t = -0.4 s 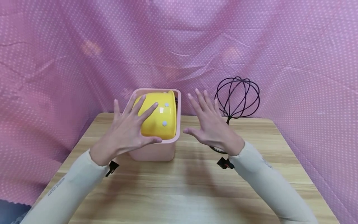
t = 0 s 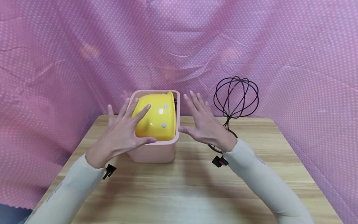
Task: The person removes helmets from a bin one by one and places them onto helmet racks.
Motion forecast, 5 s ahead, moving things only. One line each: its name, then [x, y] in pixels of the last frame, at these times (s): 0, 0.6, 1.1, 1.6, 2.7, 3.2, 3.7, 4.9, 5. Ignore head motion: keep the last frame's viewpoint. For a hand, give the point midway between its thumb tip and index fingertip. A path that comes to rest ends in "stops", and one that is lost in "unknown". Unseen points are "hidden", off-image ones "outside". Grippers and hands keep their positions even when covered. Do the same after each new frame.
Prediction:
yellow hard hat: [156, 117] [156, 117] [156, 117] [156, 117] [152, 118] [150, 119] [151, 119] [155, 109] [155, 108]
left hand: [151, 121] [145, 123] [139, 125] [135, 130] unknown
right hand: [179, 111] [176, 112] [173, 116] [169, 122] [165, 124] [160, 117] [161, 118] [175, 109] [175, 108]

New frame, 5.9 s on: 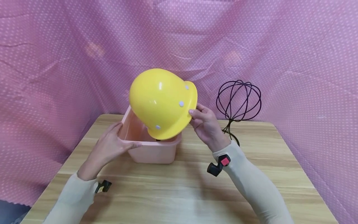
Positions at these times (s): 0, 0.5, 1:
yellow hard hat: [163, 103] [171, 93] [187, 83]
right hand: [186, 107] [196, 101] [212, 93]

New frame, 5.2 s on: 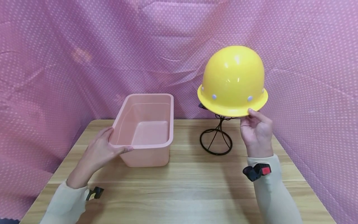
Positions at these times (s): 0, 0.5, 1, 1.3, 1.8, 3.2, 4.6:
yellow hard hat: [233, 82] [232, 87] [230, 94] stops
right hand: [247, 104] [246, 108] [244, 115] [242, 117] [244, 116] [247, 116] [267, 118]

